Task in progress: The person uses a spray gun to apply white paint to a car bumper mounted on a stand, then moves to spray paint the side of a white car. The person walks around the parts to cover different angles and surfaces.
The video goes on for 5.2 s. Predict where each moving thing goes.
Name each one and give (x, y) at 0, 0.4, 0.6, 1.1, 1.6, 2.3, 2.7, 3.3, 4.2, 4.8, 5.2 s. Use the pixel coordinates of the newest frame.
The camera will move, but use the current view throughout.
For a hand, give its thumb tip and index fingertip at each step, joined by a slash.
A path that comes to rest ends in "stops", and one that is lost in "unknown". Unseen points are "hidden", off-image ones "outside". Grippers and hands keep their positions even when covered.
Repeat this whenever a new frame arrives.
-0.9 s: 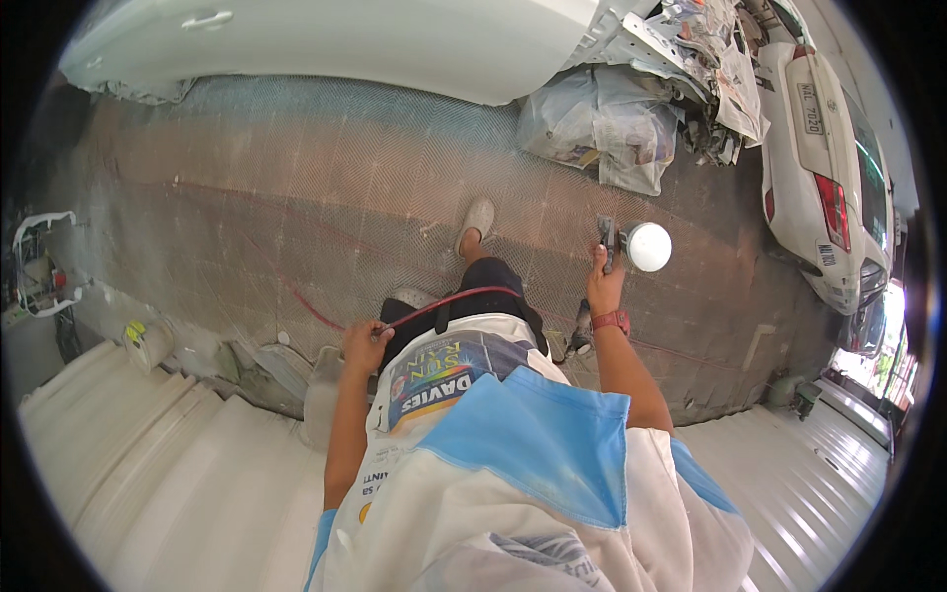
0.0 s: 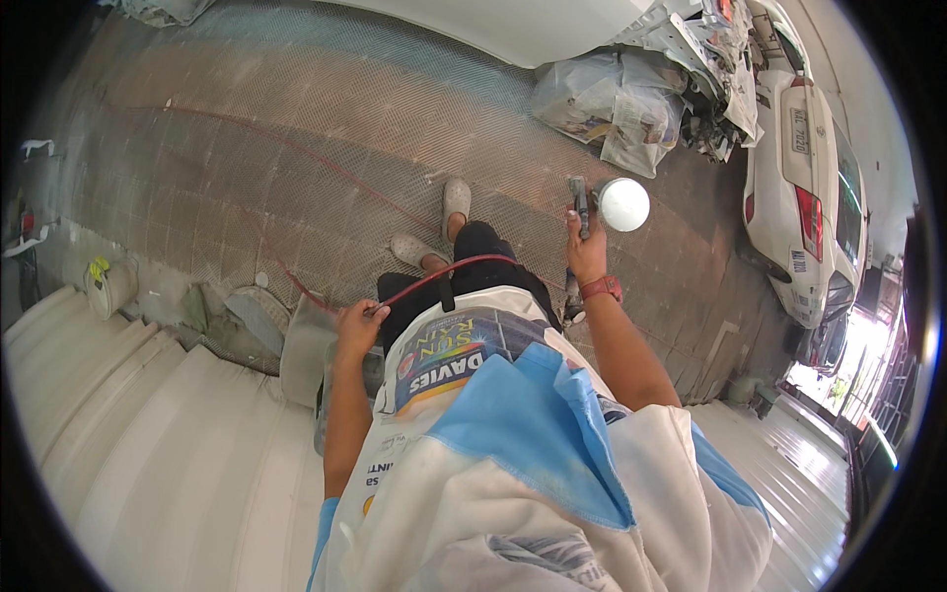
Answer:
spray gun with white-lidded cup: (598, 203) (608, 190) (607, 192) (553, 104) (555, 100) (538, 92) (396, 58) (252, 14) outside outside outside
red air hose: (422, 281) (403, 281) (391, 279) (342, 226) (336, 180) (317, 204) (253, 220) (195, 215) (157, 63) (155, 29) (166, 20)
left hand: (387, 311)/(376, 308) (371, 318)/(360, 318) (358, 320)/(348, 321) (300, 286)/(293, 295) (287, 252)/(286, 266) (275, 270)/(279, 284) (246, 301)/(254, 314) (175, 296)/(185, 308) (98, 119)/(101, 130) (110, 51)/(108, 64) (111, 48)/(109, 59)
right hand: (572, 212)/(585, 193) (581, 193)/(581, 192) (587, 190)/(579, 194) (543, 101)/(529, 113) (556, 87)/(540, 95) (539, 76)/(524, 86) (378, 51)/(387, 68) (223, 28)/(251, 20) outside outside outside

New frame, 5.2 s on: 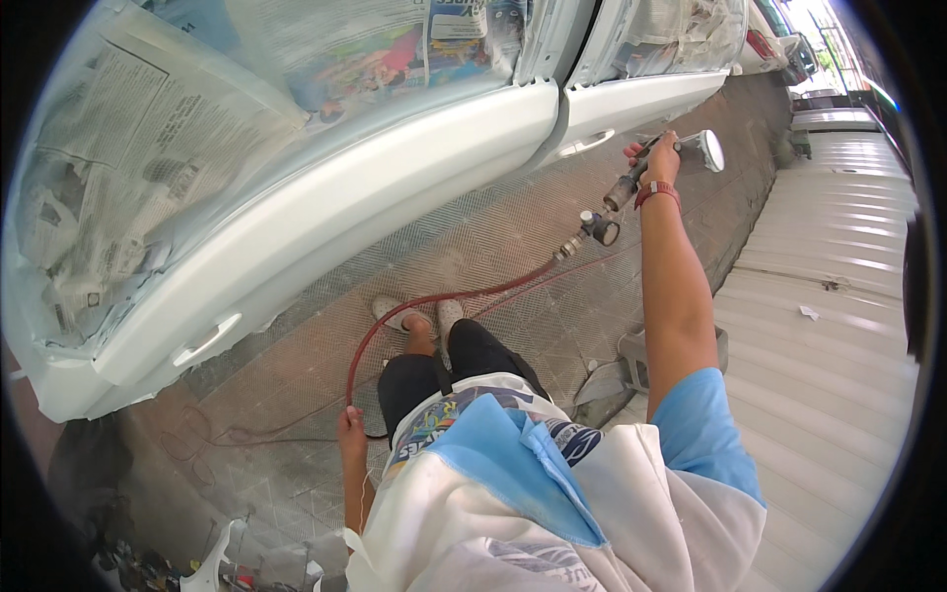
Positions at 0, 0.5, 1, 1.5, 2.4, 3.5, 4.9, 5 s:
spray gun with white-lidded cup: (678, 148) (652, 150) (522, 203) (158, 367) (155, 359) (203, 342) (104, 500) (101, 503)
red air hose: (388, 315) (393, 365) (415, 412) (410, 422) (384, 440) (400, 409) (222, 497) (217, 497)
left hand: (350, 408)/(360, 415) (372, 438)/(376, 441) (402, 466)/(400, 467) (401, 479)/(401, 478) (363, 485)/(364, 476) (367, 460)/(367, 451) (240, 542)/(248, 542) (236, 542)/(243, 541)
right hand: (669, 131)/(645, 139) (651, 140)/(621, 148) (521, 234)/(493, 244) (174, 404)/(209, 367) (179, 399)/(205, 359) (232, 383)/(238, 340) (120, 517)/(109, 504) (117, 520)/(108, 507)

